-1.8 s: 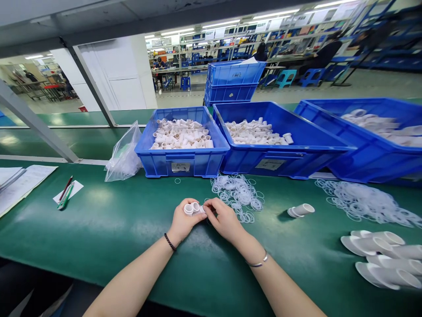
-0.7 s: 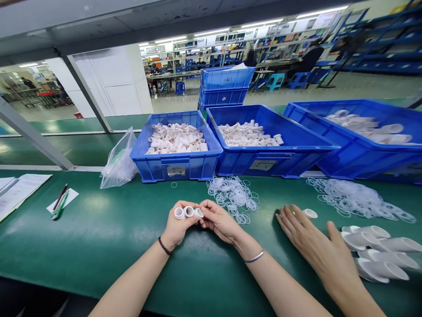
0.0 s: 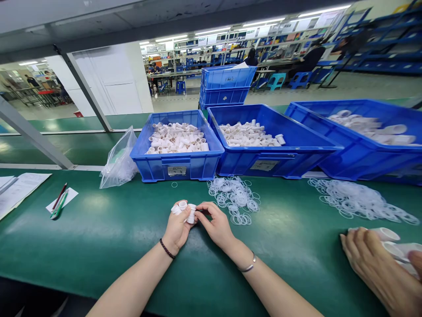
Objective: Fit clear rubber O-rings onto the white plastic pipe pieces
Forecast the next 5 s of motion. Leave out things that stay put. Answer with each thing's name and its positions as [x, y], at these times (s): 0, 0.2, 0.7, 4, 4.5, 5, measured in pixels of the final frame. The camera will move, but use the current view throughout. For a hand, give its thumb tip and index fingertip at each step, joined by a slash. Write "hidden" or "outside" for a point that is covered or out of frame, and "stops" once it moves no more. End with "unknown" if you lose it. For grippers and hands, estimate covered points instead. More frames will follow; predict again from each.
left hand: [192, 207]/[185, 203] [193, 208]/[185, 202] [198, 213]/[188, 204] unknown
right hand: [198, 211]/[197, 212] [199, 212]/[198, 211] [201, 213]/[198, 211] [234, 152]/[230, 152] [240, 129]/[239, 122] [205, 193]/[201, 182]

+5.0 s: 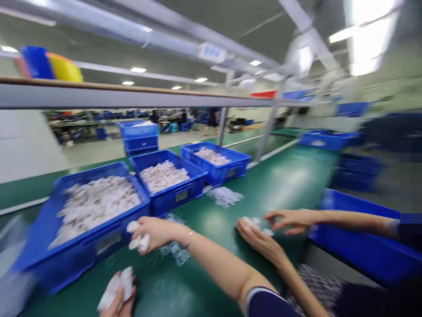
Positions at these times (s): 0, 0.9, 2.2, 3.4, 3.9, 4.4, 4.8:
white plastic pipe piece: hidden [128, 271] [131, 271] [147, 278] [150, 275] [142, 273] [142, 274]
white plastic pipe piece: hidden [123, 279] [127, 282] [145, 291] [147, 297] [137, 291] [138, 290]
white plastic pipe piece: hidden [115, 293] [119, 297] [138, 307] outside [129, 311] [131, 308]
handful of small white flanged pipe pieces: [138, 236] [134, 245] stops
right hand: [142, 253]/[136, 243] [142, 260]/[131, 246] [141, 278]/[134, 263] [152, 269]/[154, 273] [149, 264]/[152, 273] [147, 274]/[144, 272] [145, 275]/[143, 274]

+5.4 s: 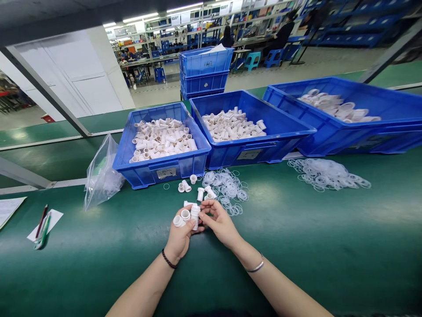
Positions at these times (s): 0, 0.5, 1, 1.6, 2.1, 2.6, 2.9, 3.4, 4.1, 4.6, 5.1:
white plastic pipe piece: [194, 216] [193, 217] [204, 215] [292, 197] stops
white plastic pipe piece: [185, 216] [184, 213] [189, 217] [194, 219] [198, 219] [199, 220] [197, 217] [197, 216] [202, 225] [199, 219] [198, 225]
white plastic pipe piece: [179, 221] [177, 219] [181, 221] [185, 221] [185, 220] [186, 221] [186, 219] [188, 222] [195, 229] [187, 223] [186, 223]
small white flanged pipe piece: [208, 199] [208, 199] [208, 199] [208, 199] [206, 197] [205, 211] hidden hidden hidden hidden hidden
clear rubber O-ring: hidden hidden hidden hidden hidden hidden [207, 202] [211, 206] [205, 225] hidden hidden
left hand: [196, 219]/[191, 207] [193, 216]/[188, 205] [197, 219]/[195, 213] [201, 221]/[195, 214] [202, 222]/[198, 214] [202, 222]/[199, 214] [200, 221]/[196, 207] [201, 222]/[198, 209] [204, 230]/[204, 225] [199, 222]/[196, 215] [196, 216]/[194, 212]
right hand: [200, 212]/[199, 205] [195, 232]/[192, 217] [212, 219]/[206, 214] [287, 192]/[295, 194] [208, 200]/[208, 195] [211, 216]/[194, 211] [215, 203]/[209, 201] [213, 204]/[212, 207] [207, 218]/[205, 222] [204, 214]/[200, 217] [204, 215]/[200, 213]

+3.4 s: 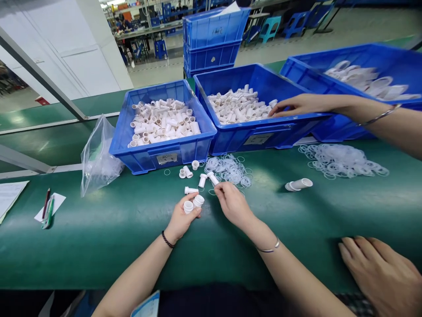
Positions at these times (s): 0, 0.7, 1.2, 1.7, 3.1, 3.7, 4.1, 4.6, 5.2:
white plastic pipe piece: [198, 202] [203, 211] [201, 205] [199, 211] [255, 170] [288, 172] stops
white plastic pipe piece: [189, 207] [195, 214] [187, 209] [187, 208] [192, 207] [196, 204] stops
small white flanged pipe piece: [213, 178] [213, 178] [213, 178] [213, 178] [213, 178] [213, 178] [221, 174] [200, 196] hidden
clear rubber O-ring: [212, 192] [206, 210] hidden hidden hidden hidden hidden hidden hidden
left hand: [202, 208]/[199, 195] [205, 215]/[205, 210] [200, 207]/[197, 201] [197, 202]/[195, 198] [203, 208]/[197, 202] [202, 206]/[198, 195] [203, 208]/[200, 197] [199, 204]/[198, 194] [200, 204]/[198, 192]
right hand: [215, 189]/[214, 193] [208, 203]/[206, 208] [205, 200]/[201, 202] [205, 201]/[202, 198] [254, 176]/[253, 176] [224, 181]/[223, 177] [221, 181]/[220, 167] [205, 199]/[200, 191] [206, 203]/[206, 201]

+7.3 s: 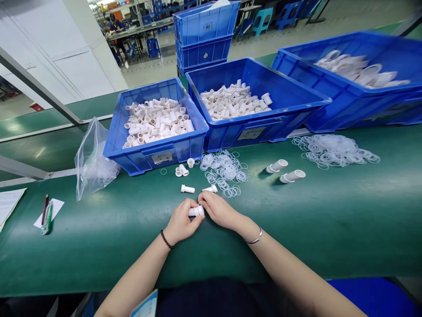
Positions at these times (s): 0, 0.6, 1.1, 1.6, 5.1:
white plastic pipe piece: [196, 211] [191, 208] [189, 206] [251, 171] [282, 180]
left hand: [202, 216]/[200, 209] [190, 198]/[194, 202] [185, 195]/[187, 194] [193, 203]/[192, 195] [155, 126]/[151, 121]
right hand: [202, 200]/[201, 205] [197, 200]/[197, 202] [198, 207]/[199, 207] [250, 179]/[251, 176] unknown

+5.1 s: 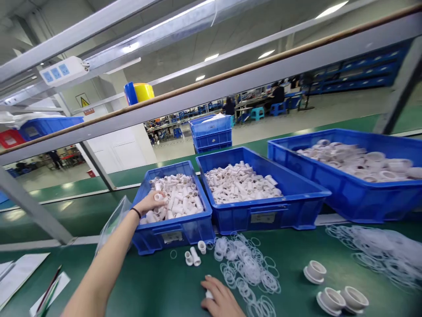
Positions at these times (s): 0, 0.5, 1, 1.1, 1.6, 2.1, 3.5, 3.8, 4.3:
handful of white plastic pipe pieces: [160, 197] [170, 258] [184, 265] [186, 264] [188, 271] stops
white plastic pipe piece: hidden hidden hidden hidden [166, 266] outside outside outside outside
left hand: [166, 204]/[164, 198] [183, 279]/[182, 261] [196, 289]/[191, 257] [193, 289]/[190, 256] [168, 269]/[167, 257] outside outside outside outside

